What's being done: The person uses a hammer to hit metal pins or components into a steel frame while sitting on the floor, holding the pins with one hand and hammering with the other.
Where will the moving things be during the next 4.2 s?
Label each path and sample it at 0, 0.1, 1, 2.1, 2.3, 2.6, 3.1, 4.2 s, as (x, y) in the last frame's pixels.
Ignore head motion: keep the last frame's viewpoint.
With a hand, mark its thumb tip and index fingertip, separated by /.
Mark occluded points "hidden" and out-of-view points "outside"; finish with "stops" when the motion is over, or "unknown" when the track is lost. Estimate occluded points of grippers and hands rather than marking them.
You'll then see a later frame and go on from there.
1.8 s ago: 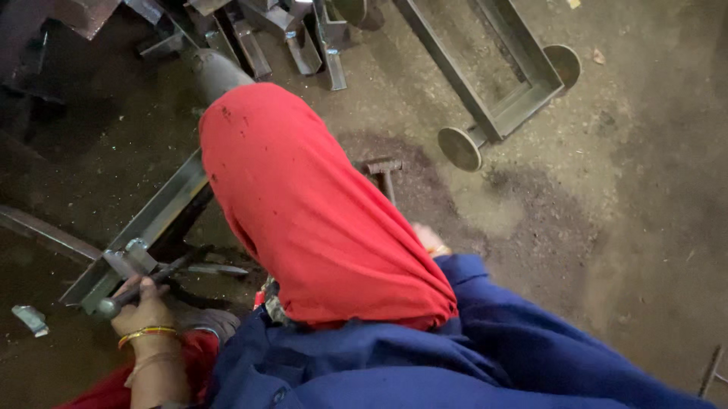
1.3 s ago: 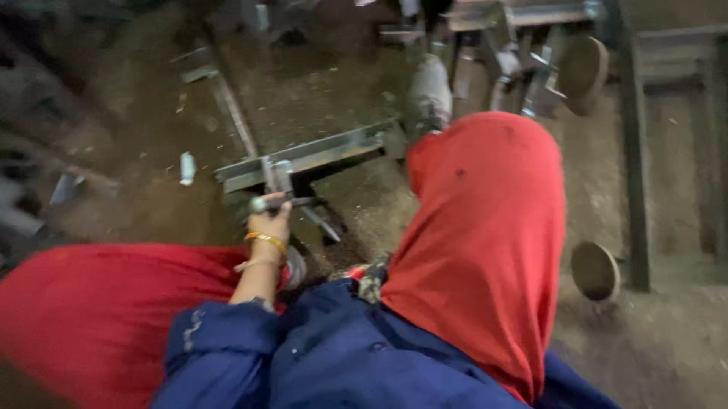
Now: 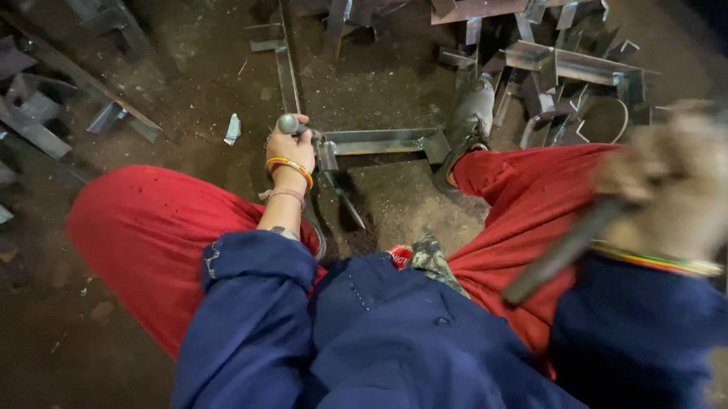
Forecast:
all-metal hammer with ribbed head: (631, 193) (590, 106) (464, 130) (360, 107) (397, 81) (394, 83) (385, 87) (361, 114)
steel chisel with rounded head: (300, 131) (301, 131) (296, 120) (306, 112) (292, 110) (309, 110) (320, 110) hidden
left hand: (308, 134)/(304, 123) (310, 135)/(306, 123) (311, 118)/(292, 115) (322, 116)/(310, 111) (314, 111)/(303, 106) (324, 112)/(316, 105) (332, 114)/(321, 105) (335, 116)/(326, 108)
right hand: (646, 122)/(650, 130) (565, 129)/(572, 136) (449, 158)/(449, 158) (379, 158)/(393, 142) (403, 142)/(416, 131) (401, 140)/(414, 130) (396, 142)/(408, 131) (375, 160)/(391, 152)

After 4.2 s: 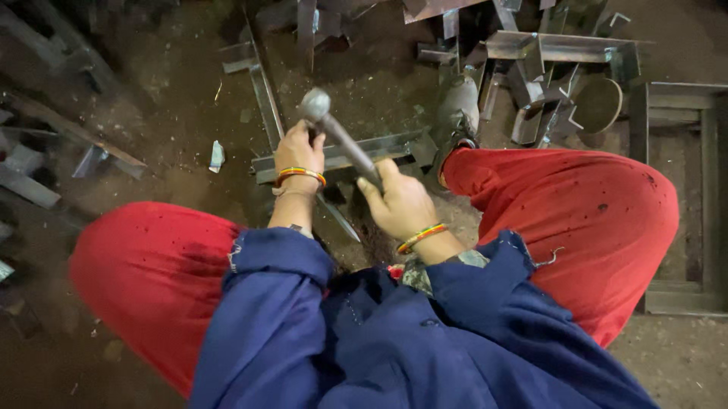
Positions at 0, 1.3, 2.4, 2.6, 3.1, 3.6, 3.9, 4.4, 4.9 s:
all-metal hammer with ribbed head: (342, 139) (386, 109) (408, 98) (402, 100) (339, 142) (337, 143) (366, 111) (362, 115) (339, 162)
steel chisel with rounded head: hidden (310, 126) (303, 129) (305, 128) (304, 134) (305, 132) (298, 131) (309, 146) (307, 150)
left hand: (320, 136)/(310, 129) (321, 134)/(308, 124) (315, 136)/(304, 128) (316, 136)/(304, 125) (316, 137)/(303, 126) (315, 137)/(304, 136) (312, 139)/(305, 128) (319, 150)/(315, 141) (312, 155)/(308, 146)
right hand: (363, 184)/(379, 173) (386, 161)/(399, 156) (399, 154)/(412, 160) (395, 155)/(408, 154) (362, 181)/(380, 173) (360, 182)/(378, 177) (376, 161)/(392, 163) (374, 163)/(389, 164) (363, 195)/(382, 189)

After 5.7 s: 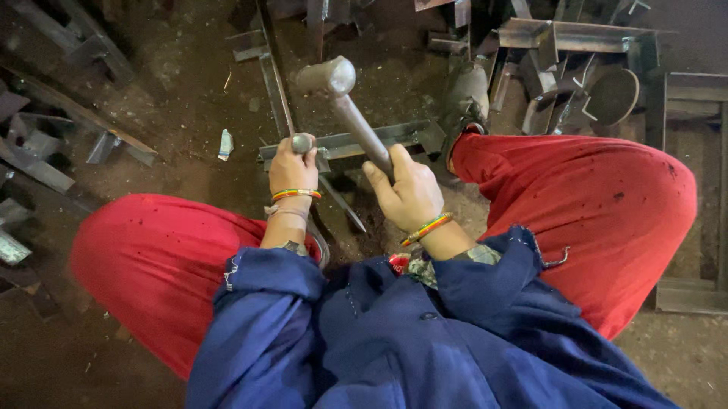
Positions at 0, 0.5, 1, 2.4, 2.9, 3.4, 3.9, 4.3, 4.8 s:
all-metal hammer with ribbed head: (355, 120) (345, 157) (345, 143) (363, 155) (370, 127) (337, 168) (340, 166) (373, 109) (344, 165)
right hand: (368, 166)/(387, 165) (370, 193)/(386, 187) (366, 184)/(384, 177) (371, 193)/(385, 185) (376, 173)/(391, 165) (362, 195)/(380, 188) (363, 195)/(381, 191) (377, 159)/(395, 165) (366, 195)/(384, 189)

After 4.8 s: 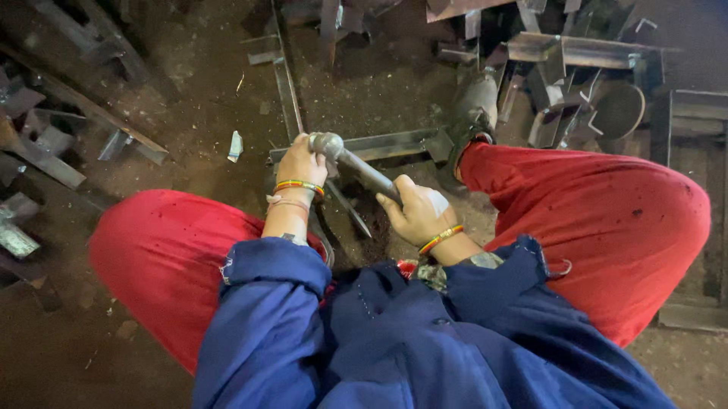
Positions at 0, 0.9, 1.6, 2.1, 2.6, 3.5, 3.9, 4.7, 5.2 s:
all-metal hammer with ribbed head: (358, 166) (384, 126) (396, 151) (372, 165) (380, 154) (411, 115) (401, 122) (357, 167) (375, 143)
steel chisel with rounded head: (314, 145) (324, 139) (333, 134) (328, 141) (324, 149) (320, 150) (322, 138) (318, 142) (315, 145)
right hand: (378, 196)/(396, 191) (390, 170)/(407, 174) (404, 188)/(415, 176) (385, 194)/(404, 192) (392, 186)/(412, 187) (405, 164)/(418, 172) (398, 166)/(413, 170) (374, 195)/(394, 190) (385, 182)/(406, 184)

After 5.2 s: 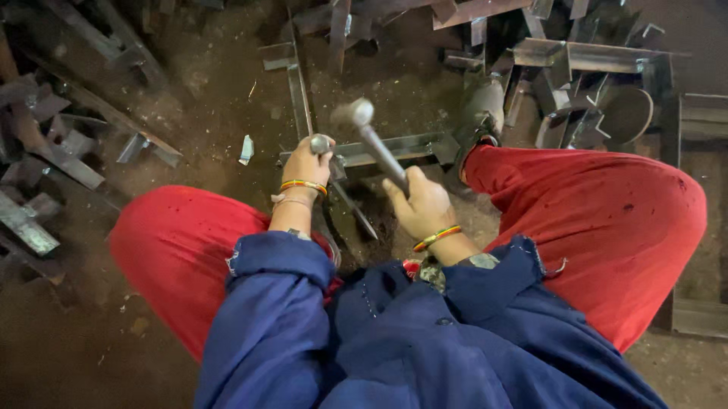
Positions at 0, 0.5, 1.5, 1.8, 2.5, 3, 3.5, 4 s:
all-metal hammer with ribbed head: (377, 147) (385, 122) (396, 117) (384, 134) (390, 120) stops
steel chisel with rounded head: (320, 148) (321, 132) (327, 134) (337, 127) (343, 130) (346, 122) stops
left hand: (329, 154)/(325, 145) (327, 142)/(328, 131) (336, 142)/(336, 132) (342, 139)/(340, 128) (348, 139)/(345, 127) (350, 133)/(344, 123) stops
right hand: (387, 184)/(407, 187) (390, 168)/(406, 173) (398, 164)/(416, 177) (388, 176)/(405, 179) (394, 168)/(412, 174) stops

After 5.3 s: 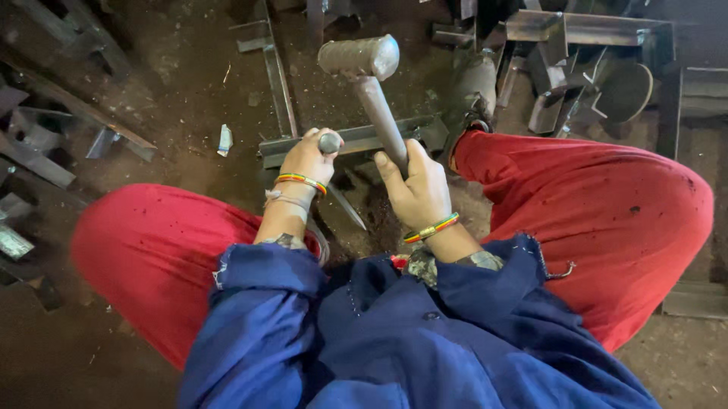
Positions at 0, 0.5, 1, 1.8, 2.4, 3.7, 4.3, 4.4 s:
all-metal hammer with ribbed head: (375, 105) (388, 93) (376, 99) (362, 106) (363, 106) (355, 106) (350, 111) (348, 112)
steel chisel with rounded head: (329, 144) (294, 139) (236, 162) (242, 155) (266, 137) (267, 129) (273, 123) (272, 122)
left hand: (335, 151)/(338, 143) (310, 147)/(303, 143) (248, 153)/(238, 153) (260, 151)/(246, 146) (282, 141)/(273, 129) (281, 137)/(274, 123) (285, 130)/(279, 116) (285, 128)/(279, 114)
right hand: (379, 156)/(398, 162) (384, 151)/(399, 162) (376, 154)/(393, 165) (366, 159)/(387, 170) (367, 158)/(387, 171) (364, 160)/(383, 166) (357, 163)/(375, 163) (357, 164)/(372, 160)

